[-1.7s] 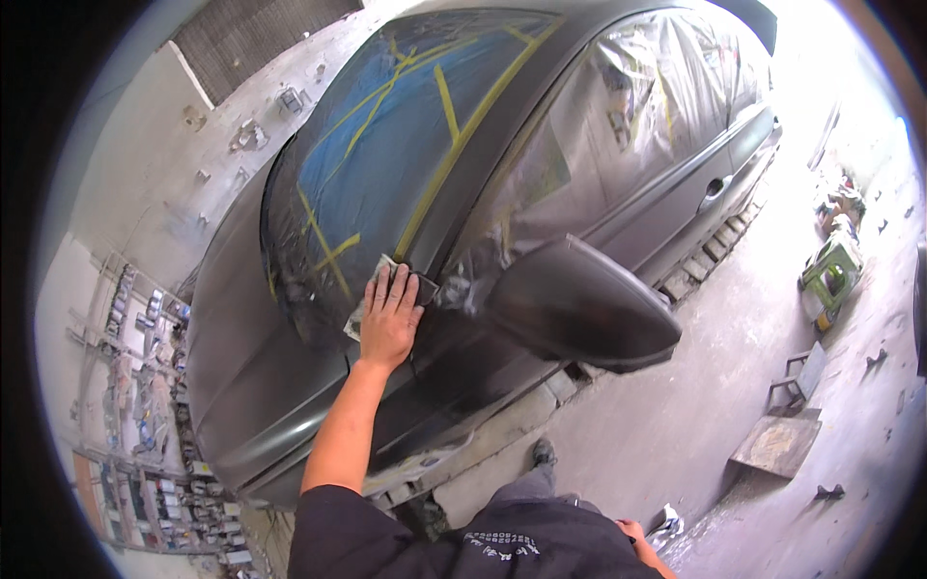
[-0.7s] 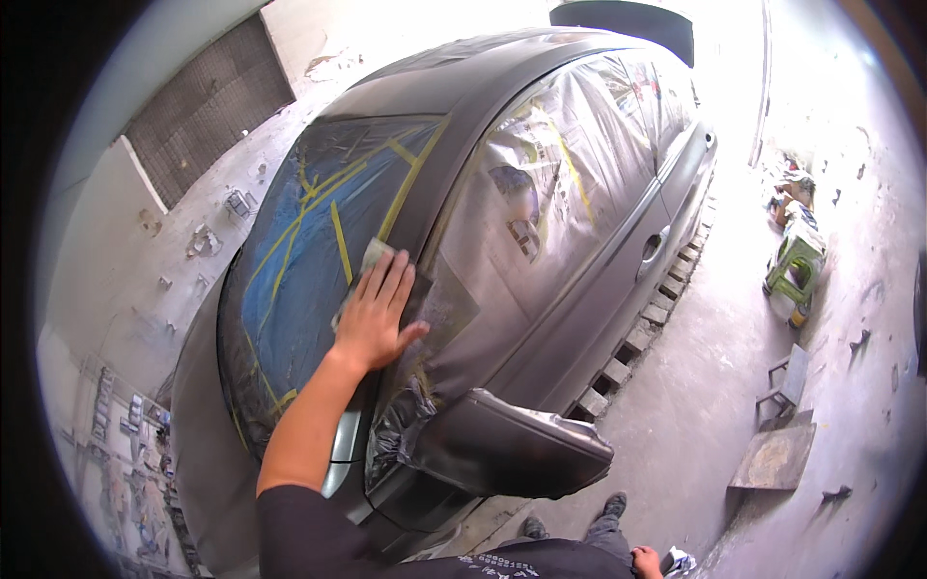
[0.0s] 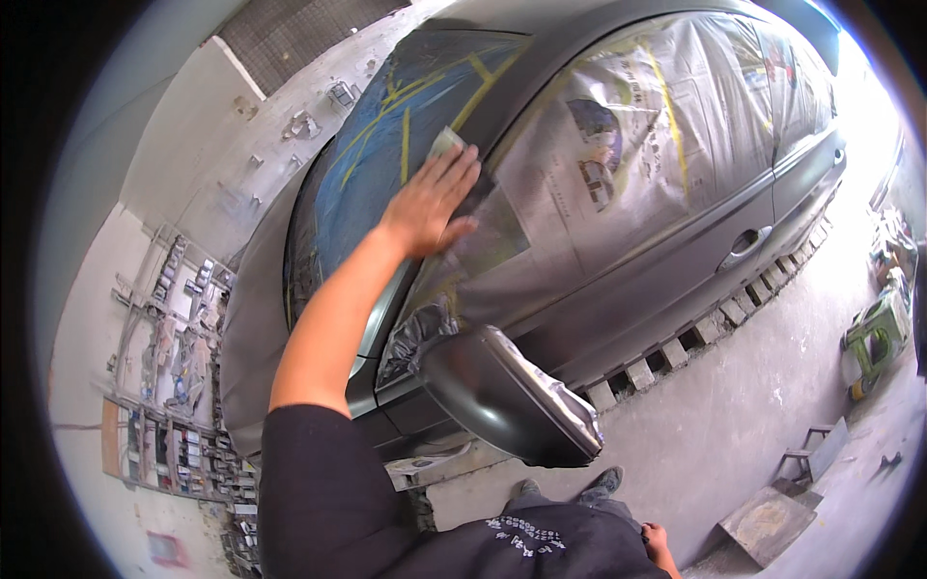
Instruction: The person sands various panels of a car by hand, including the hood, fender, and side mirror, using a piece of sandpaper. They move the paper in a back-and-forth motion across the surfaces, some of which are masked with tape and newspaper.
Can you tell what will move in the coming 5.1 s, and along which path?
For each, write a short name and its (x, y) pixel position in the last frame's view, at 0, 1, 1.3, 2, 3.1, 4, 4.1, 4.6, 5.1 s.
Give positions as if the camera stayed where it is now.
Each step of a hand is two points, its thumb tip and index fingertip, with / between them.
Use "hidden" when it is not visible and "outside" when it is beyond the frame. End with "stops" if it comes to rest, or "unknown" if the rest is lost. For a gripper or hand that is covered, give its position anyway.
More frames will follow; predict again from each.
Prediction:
sandpaper sheet with pale pad: (453, 179) (387, 402) (479, 357) (450, 330) (561, 434) (431, 370) (430, 349) (547, 420) (532, 519)
left hand: (475, 222)/(476, 166) (387, 400)/(374, 365) (519, 376)/(508, 334) (476, 303)/(485, 329) (578, 466)/(601, 448) (460, 380)/(434, 356) (447, 355)/(428, 336) (579, 429)/(546, 402) (503, 528)/(511, 512)
right hand: (643, 524)/(641, 524) (613, 536)/(616, 537) (625, 531)/(626, 530) (626, 548)/(627, 547) (632, 542)/(632, 542) (651, 541)/(653, 539) (652, 540)/(656, 538) (690, 512)/(689, 513) (737, 487)/(738, 484)

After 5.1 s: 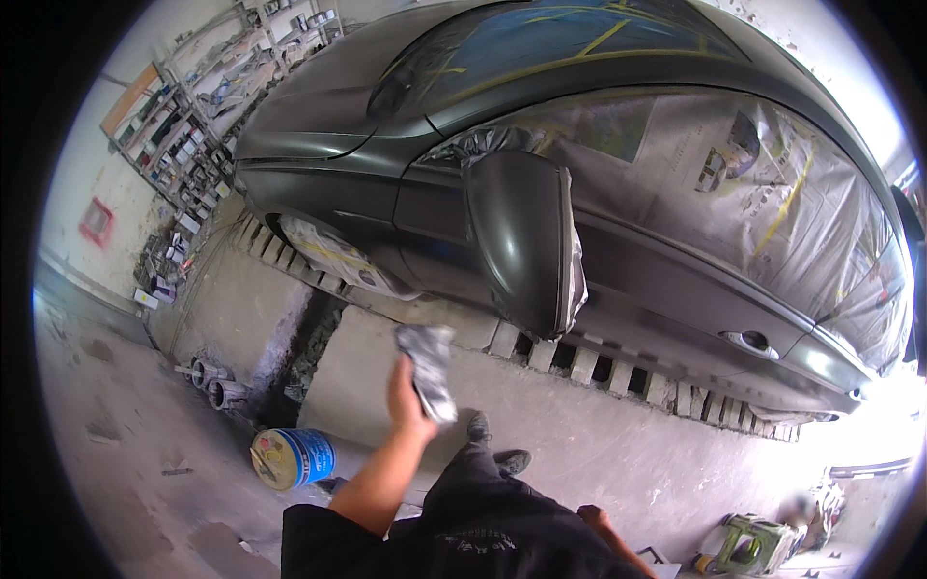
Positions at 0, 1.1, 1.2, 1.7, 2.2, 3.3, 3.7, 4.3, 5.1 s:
sandpaper sheet with pale pad: (429, 371) (384, 199) (385, 203) (594, 266) (517, 209) (530, 210) (707, 290) (784, 328) (758, 309)
left hand: (401, 356)/(418, 350) (414, 199)/(385, 190) (414, 200)/(384, 190) (619, 278)/(600, 242) (534, 217)/(511, 191) (554, 225)/(525, 199) (728, 303)/(718, 271) (793, 353)/(803, 324) (745, 346)/(765, 321)
right hand: (575, 521)/(577, 519) (545, 507)/(544, 505) (543, 509)/(543, 507) (566, 519)/(563, 520) (563, 517)/(560, 519) (557, 511)/(552, 513) (561, 511)/(556, 513) (595, 519)/(589, 517) (579, 517)/(574, 516)

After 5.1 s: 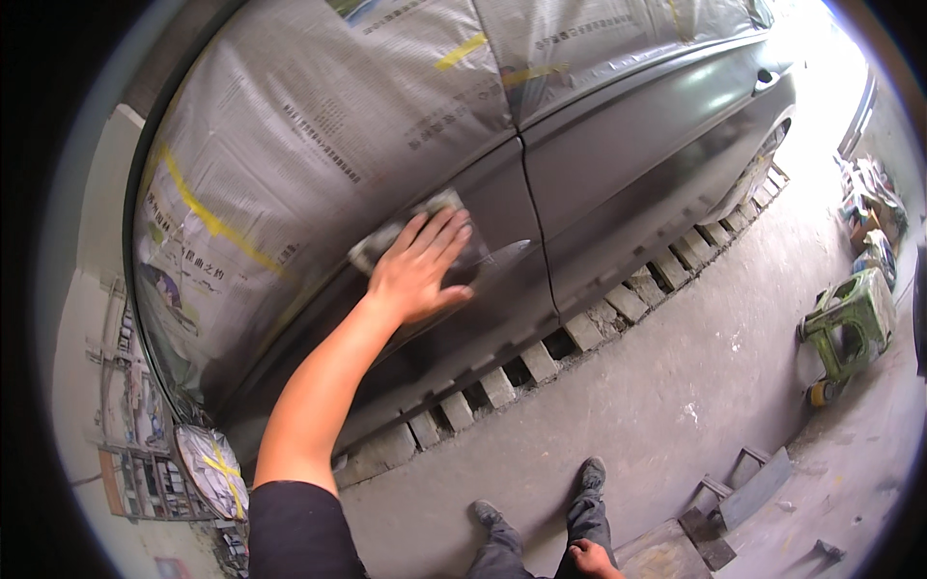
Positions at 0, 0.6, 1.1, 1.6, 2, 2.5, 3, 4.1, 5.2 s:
sandpaper sheet with pale pad: (420, 243) (424, 253) (355, 319) (386, 276) (409, 264) (334, 353) (435, 339) (530, 252) (398, 348)
left hand: (468, 292)/(461, 229) (466, 301)/(472, 243) (402, 353)/(382, 301) (425, 331)/(427, 273) (430, 336)/(451, 279) (378, 375)/(350, 334) (475, 345)/(452, 316) (561, 272)/(558, 233) (424, 337)/(378, 332)
right hand: (570, 547)/(573, 543) (569, 546)/(571, 542) (565, 548)/(567, 546) (550, 555)/(554, 552) (544, 549)/(548, 546) (549, 550)/(553, 547) (553, 508)/(556, 502) (551, 432)/(550, 425) (546, 426)/(545, 422)

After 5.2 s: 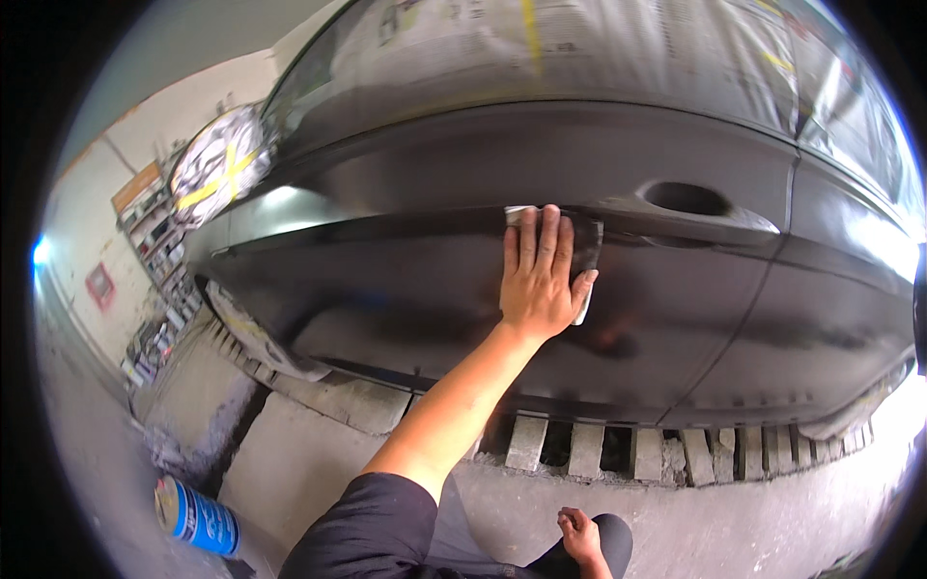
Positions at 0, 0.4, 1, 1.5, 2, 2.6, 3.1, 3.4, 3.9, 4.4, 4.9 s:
sandpaper sheet with pale pad: (555, 258) (443, 213) (431, 205) (508, 212) (418, 204) (423, 210) (420, 227) (277, 271) (306, 262) (294, 306) (310, 340)
left hand: (590, 273)/(556, 216) (473, 211)/(453, 172) (447, 208)/(449, 166) (549, 234)/(545, 181) (448, 234)/(444, 170) (445, 234)/(466, 197) (456, 267)/(452, 216) (301, 272)/(283, 246) (328, 258)/(295, 240) (290, 292)/(281, 302) (302, 331)/(303, 340)
right hand: (564, 517)/(565, 512) (559, 519)/(563, 515) (558, 515)/(561, 511) (545, 514)/(546, 516) (508, 526)/(518, 520) (461, 541)/(476, 533) (455, 544)/(469, 535) (468, 541)/(484, 533) (477, 536)/(492, 528) (487, 550)/(493, 540) (478, 549)/(491, 542)

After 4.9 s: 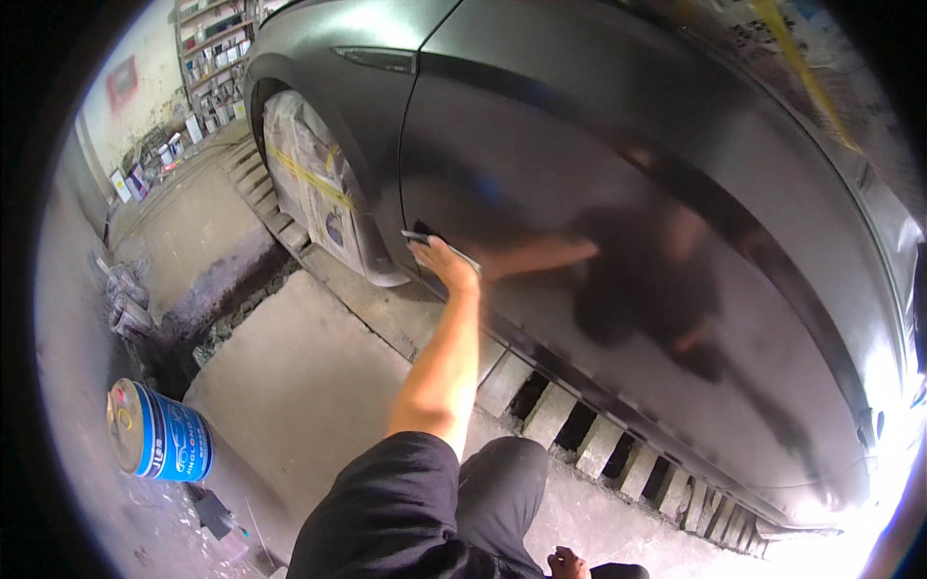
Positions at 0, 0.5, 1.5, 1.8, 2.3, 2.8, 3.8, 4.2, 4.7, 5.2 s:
sandpaper sheet with pale pad: (437, 252) (433, 269) (580, 387) (578, 380) (612, 416) (698, 465) (712, 460) (641, 416) (727, 457) (663, 409)
left hand: (438, 237)/(418, 241) (429, 257)/(421, 258) (558, 371)/(553, 375) (558, 364)/(566, 364) (626, 405)/(602, 384) (690, 482)/(716, 470) (697, 471)/(708, 474) (627, 427)/(639, 431) (712, 467)/(727, 471) (649, 424)/(667, 426)
right hand: (551, 561)/(558, 553) (549, 573)/(559, 566) (544, 578)/(554, 569) outside/(554, 577) outside outside outside outside outside outside

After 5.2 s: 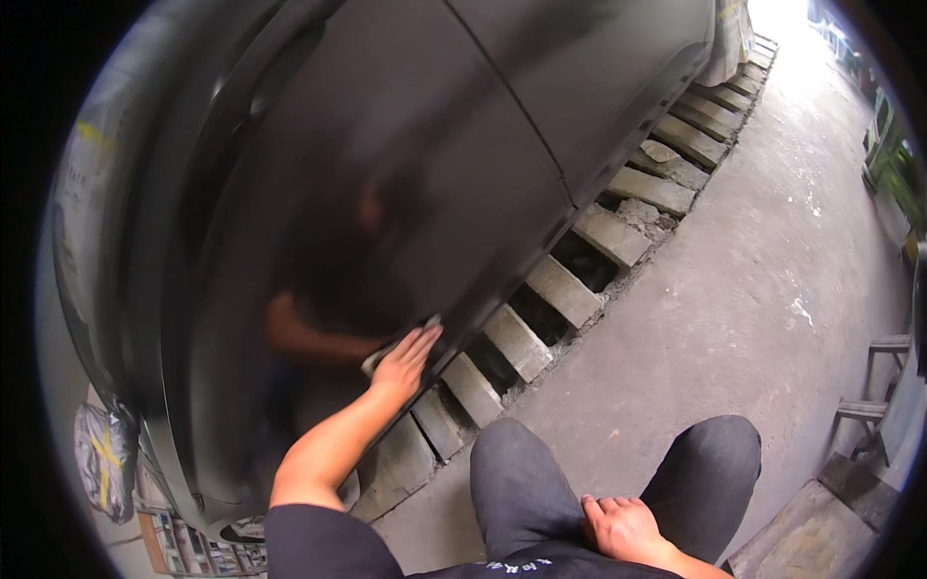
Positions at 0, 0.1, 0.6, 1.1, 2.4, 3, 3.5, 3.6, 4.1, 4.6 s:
sandpaper sheet with pale pad: (401, 349) (366, 391) (457, 219) (373, 396) (278, 303) (381, 159) (240, 473) (253, 473) (219, 436) (343, 454)
left hand: (420, 364)/(432, 334) (382, 400)/(396, 373) (483, 237)/(501, 198) (388, 400)/(394, 375) (336, 276)/(276, 254) (444, 168)/(403, 112) (233, 467)/(219, 475) (245, 462)/(239, 471) (221, 418)/(198, 429) (319, 469)/(325, 454)
right hand: (593, 521)/(590, 503) (585, 522)/(583, 504) (589, 523)/(586, 501) (603, 523)/(604, 500) (593, 509)/(595, 490) (596, 506)/(597, 482) (584, 507)/(586, 486) (584, 506)/(585, 486) (582, 510)/(587, 488) (574, 525)/(580, 505)

